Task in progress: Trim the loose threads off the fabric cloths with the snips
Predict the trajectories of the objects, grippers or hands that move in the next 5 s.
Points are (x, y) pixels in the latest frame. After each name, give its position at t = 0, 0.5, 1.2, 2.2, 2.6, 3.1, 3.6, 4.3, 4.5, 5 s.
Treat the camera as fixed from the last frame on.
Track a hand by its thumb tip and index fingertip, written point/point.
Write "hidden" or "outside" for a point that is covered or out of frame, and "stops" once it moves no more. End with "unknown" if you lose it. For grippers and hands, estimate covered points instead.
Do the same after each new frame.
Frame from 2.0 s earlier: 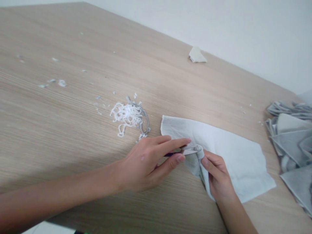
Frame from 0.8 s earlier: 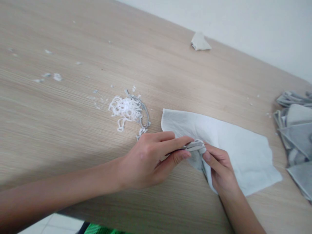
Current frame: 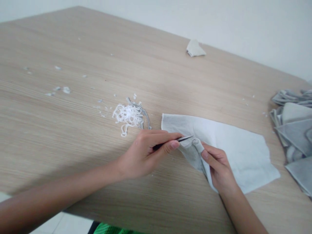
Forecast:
purple thread snips: (175, 140) (170, 132) (178, 147) (187, 148) (188, 148) (188, 148) (187, 147) (186, 147) (181, 142) (159, 120)
left hand: (179, 145)/(186, 140) (174, 136)/(177, 127) (185, 152)/(189, 141) (191, 156)/(195, 139) (191, 155)/(195, 139) (191, 155)/(197, 140) (191, 155)/(195, 140) (189, 153)/(196, 141) (186, 149)/(193, 138) (168, 123)/(171, 116)
right hand: (200, 151)/(194, 151) (201, 152)/(194, 153) (201, 152)/(193, 151) (203, 153)/(195, 149) (202, 153)/(195, 147) (202, 153)/(195, 148) (203, 153)/(194, 148) (203, 153)/(196, 148) (204, 153)/(196, 150) (199, 158)/(194, 156)

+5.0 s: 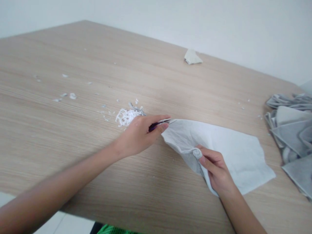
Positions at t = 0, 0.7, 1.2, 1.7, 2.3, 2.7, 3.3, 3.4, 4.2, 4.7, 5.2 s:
purple thread snips: (160, 123) (179, 149) (152, 117) (136, 114) (155, 130) (169, 143) (172, 148) (176, 155) (156, 149) (165, 174) (144, 203)
light grey fabric cloth: (224, 154) (222, 155) (222, 154) (223, 156) (229, 157) (230, 161) (230, 160) (230, 160) (226, 159) stops
left hand: (169, 126)/(171, 120) (191, 157)/(188, 160) (164, 127)/(159, 131) (135, 115)/(136, 116) (165, 134)/(169, 128) (181, 153)/(185, 144) (183, 152)/(190, 150) (180, 155)/(191, 150) (162, 154)/(167, 153) (160, 173)/(175, 162) (138, 194)/(161, 183)
right hand: (198, 158)/(193, 157) (195, 160)/(190, 154) (196, 160)/(191, 158) (200, 157)/(198, 149) (199, 155)/(196, 147) (195, 157)/(187, 153) (194, 157)/(187, 156) (194, 157)/(188, 156) (215, 144)/(215, 141) (215, 142)/(214, 139) (217, 142)/(217, 138)

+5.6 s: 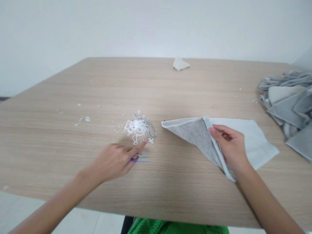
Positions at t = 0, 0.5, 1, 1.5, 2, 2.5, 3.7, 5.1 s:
purple thread snips: (137, 158) (116, 144) (139, 111) (146, 128) (164, 118) (166, 122) stops
light grey fabric cloth: (223, 144) (220, 142) (210, 149) (191, 137) (193, 130) (184, 123) stops
left hand: (136, 158)/(148, 144) (117, 142)/(130, 127) (144, 111)/(151, 109) (145, 129)/(154, 122) (165, 119)/(171, 112) (166, 127)/(168, 116) (166, 127)/(166, 118) (165, 127)/(166, 120)
right hand: (209, 130)/(209, 127) (193, 159)/(187, 160) (176, 129)/(173, 127) (164, 127)/(163, 126) (172, 124)/(171, 120) stops

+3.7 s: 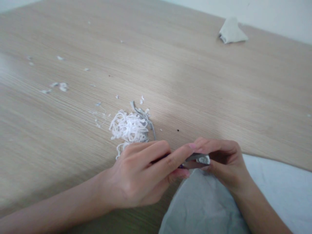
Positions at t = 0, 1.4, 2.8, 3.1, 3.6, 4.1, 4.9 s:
light grey fabric cloth: (239, 201) (241, 203) (242, 210) (242, 211) (243, 213) stops
left hand: (184, 171)/(191, 148) (182, 170)/(188, 150) (182, 169)/(186, 149) (181, 168)/(188, 152) (182, 171)/(185, 150) stops

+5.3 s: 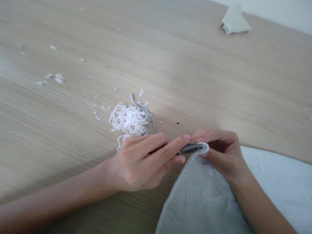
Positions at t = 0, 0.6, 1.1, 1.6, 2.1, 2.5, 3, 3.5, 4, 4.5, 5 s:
purple thread snips: (186, 149) (186, 151) (186, 150) (186, 150) (185, 150) (182, 148) (169, 138) (173, 147) (171, 148) (172, 144) (174, 146)
light grey fabric cloth: (237, 196) (238, 197) (238, 197) (238, 197) (240, 198) (242, 199) (248, 207) (254, 233) outside outside outside
left hand: (179, 157)/(183, 141) (182, 161)/(184, 140) (181, 158)/(186, 141) (181, 156)/(185, 140) (184, 163)/(185, 141) (181, 159)/(184, 137) (179, 144)/(185, 128) (197, 167)/(188, 160) (199, 168)/(185, 167) (195, 158)/(184, 163) (198, 168)/(191, 161)
right hand: (198, 155)/(198, 144) (197, 156)/(198, 145) (197, 156)/(198, 145) (198, 156)/(199, 144) (198, 156)/(199, 145) (198, 157)/(200, 146) (195, 152)/(197, 141) (193, 150)/(195, 143) (205, 157)/(197, 146) (194, 155)/(184, 156) (203, 155)/(199, 156)

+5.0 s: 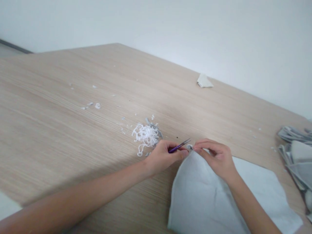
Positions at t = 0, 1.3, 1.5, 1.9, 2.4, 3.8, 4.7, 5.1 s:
light grey fabric cloth: (229, 196) (227, 202) (226, 203) (224, 209) (218, 206) (228, 208) (228, 214) (229, 214)
left hand: (193, 153)/(189, 157) (186, 157)/(184, 160) (186, 157)/(184, 160) (185, 156)/(181, 160) (184, 156)/(180, 163) (184, 157)/(181, 163) (184, 155)/(182, 161) (184, 154)/(189, 142)
right hand: (195, 149)/(192, 151) (208, 143)/(207, 147) (226, 138)/(223, 141) (144, 128)/(146, 130) (173, 115)/(168, 114) (191, 153)/(190, 157) (196, 155)/(195, 158) (199, 157)/(197, 160)

